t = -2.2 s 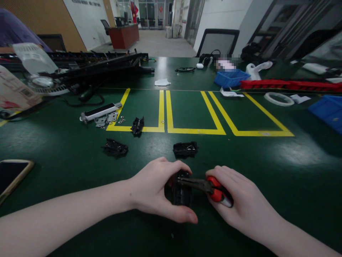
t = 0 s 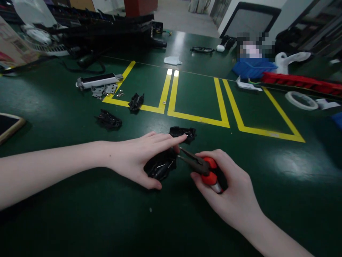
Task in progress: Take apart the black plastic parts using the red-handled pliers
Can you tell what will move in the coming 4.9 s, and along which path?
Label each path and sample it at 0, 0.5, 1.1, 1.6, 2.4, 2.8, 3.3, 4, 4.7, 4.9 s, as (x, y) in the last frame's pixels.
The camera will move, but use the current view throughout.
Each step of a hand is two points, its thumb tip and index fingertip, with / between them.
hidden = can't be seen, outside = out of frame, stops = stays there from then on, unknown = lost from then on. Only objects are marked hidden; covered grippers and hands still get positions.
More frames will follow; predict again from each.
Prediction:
red-handled needle-nose pliers: (206, 169) (205, 166) (216, 162) (195, 175) (184, 170) (185, 165) (187, 170) (182, 184) (180, 183) (179, 184)
black plastic part with metal pin: (161, 165) (165, 157) (165, 159) (148, 172) (147, 179) (147, 170) (151, 166) (151, 179) (149, 183) (149, 185)
left hand: (158, 185)/(189, 137) (155, 147)/(180, 140) (175, 179)/(181, 127) (152, 191)/(163, 137) (163, 186)/(160, 173) (162, 176)/(161, 169) (159, 191)/(158, 138) (157, 206)/(161, 161) (155, 214)/(154, 169) (155, 216)/(153, 171)
right hand: (195, 171)/(194, 160) (192, 171)/(195, 157) (202, 164)/(204, 153) (188, 175)/(189, 171) (179, 173)/(184, 169) (182, 168)/(186, 167) (186, 171)/(186, 170) (174, 186)/(170, 168) (171, 190)/(175, 176) (170, 192)/(173, 176)

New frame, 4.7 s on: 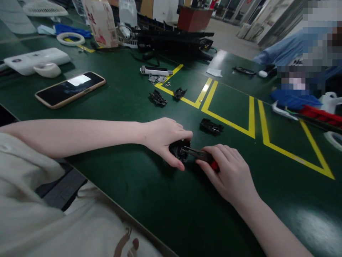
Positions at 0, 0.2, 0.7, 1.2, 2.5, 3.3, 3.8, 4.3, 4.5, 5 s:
left hand: (182, 170)/(185, 144) (181, 172)/(184, 145) (181, 171)/(183, 144) (182, 168)/(187, 143) (187, 172)/(184, 145) (187, 173)/(185, 146) (189, 172)/(184, 147) (186, 173)/(190, 145) (185, 172)/(193, 142) (187, 170)/(190, 141)
right hand: (199, 159)/(201, 153) (197, 160)/(200, 153) (195, 162)/(198, 154) (194, 162)/(198, 150) (193, 162)/(199, 160) (193, 163)/(196, 155) (196, 162)/(197, 153) (193, 164)/(196, 152) stops

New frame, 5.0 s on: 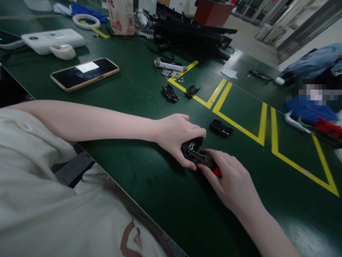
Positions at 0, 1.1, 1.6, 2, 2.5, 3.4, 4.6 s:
left hand: (194, 168)/(199, 141) (192, 168)/(207, 142) (194, 173)/(202, 147) (195, 171)/(200, 148) (192, 170)/(200, 147) (190, 168)/(199, 148) (189, 170)/(197, 146)
right hand: (200, 164)/(203, 153) (199, 164)/(203, 155) (200, 165)/(202, 156) (201, 163)/(204, 155) (200, 163)/(205, 155) (200, 164)/(205, 161) (199, 164)/(206, 167)

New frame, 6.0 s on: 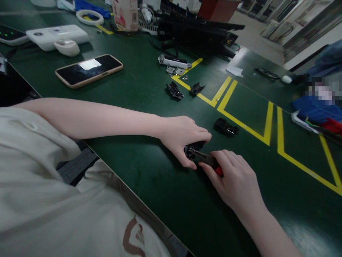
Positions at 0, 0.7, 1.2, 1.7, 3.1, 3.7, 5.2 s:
red-handled needle-nose pliers: (212, 161) (212, 161) (211, 160) (210, 159) (282, 161) (224, 166) (215, 151)
black plastic part with metal pin: (193, 151) (193, 152) (195, 152) (195, 150) (191, 149) (191, 144) (198, 143)
left hand: (194, 169)/(202, 146) (193, 168)/(202, 146) (194, 166)/(202, 145) (195, 166)/(203, 144) (188, 163)/(211, 143) (184, 154)/(215, 145) (201, 138)/(189, 134)
right hand: (201, 162)/(207, 160) (201, 163)/(204, 154) (200, 162)/(204, 147) (198, 159)/(204, 150) (266, 152)/(260, 147) (219, 165)/(221, 153) (211, 159)/(222, 146)

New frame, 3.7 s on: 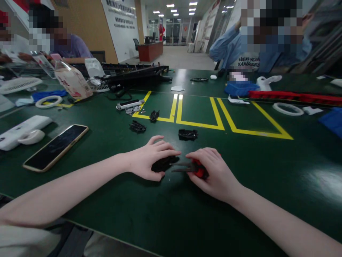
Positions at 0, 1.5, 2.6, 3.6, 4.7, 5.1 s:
red-handled needle-nose pliers: (193, 168) (186, 158) (186, 157) (180, 162) (180, 167) (180, 166)
black plastic part with metal pin: (165, 163) (167, 160) (164, 160) (156, 161) stops
left hand: (163, 175)/(181, 154) (165, 156)/(158, 157) (161, 166)/(162, 153) (155, 167)/(160, 156) (154, 170)/(159, 157) (158, 174)/(161, 155)
right hand: (190, 169)/(186, 159) (185, 167)/(189, 151) (190, 164)/(191, 146) (186, 169)/(184, 152) (185, 176)/(181, 159) (184, 175)/(181, 160)

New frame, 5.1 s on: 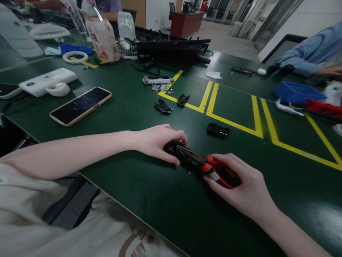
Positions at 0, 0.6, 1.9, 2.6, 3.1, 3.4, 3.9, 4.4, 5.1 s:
black plastic part with metal pin: (179, 152) (182, 156) (179, 158) (180, 159) stops
left hand: (179, 164)/(185, 146) (181, 168)/(185, 153) (181, 173)/(170, 153) (182, 173)/(169, 153) (183, 173)/(170, 154) stops
right hand: (208, 175)/(208, 158) (208, 177)/(209, 158) (205, 180)/(205, 163) (209, 177)/(209, 159) (207, 176)/(208, 156) (202, 179)/(208, 159) (207, 177)/(209, 159) (206, 178)/(206, 163) (208, 177)/(210, 160)

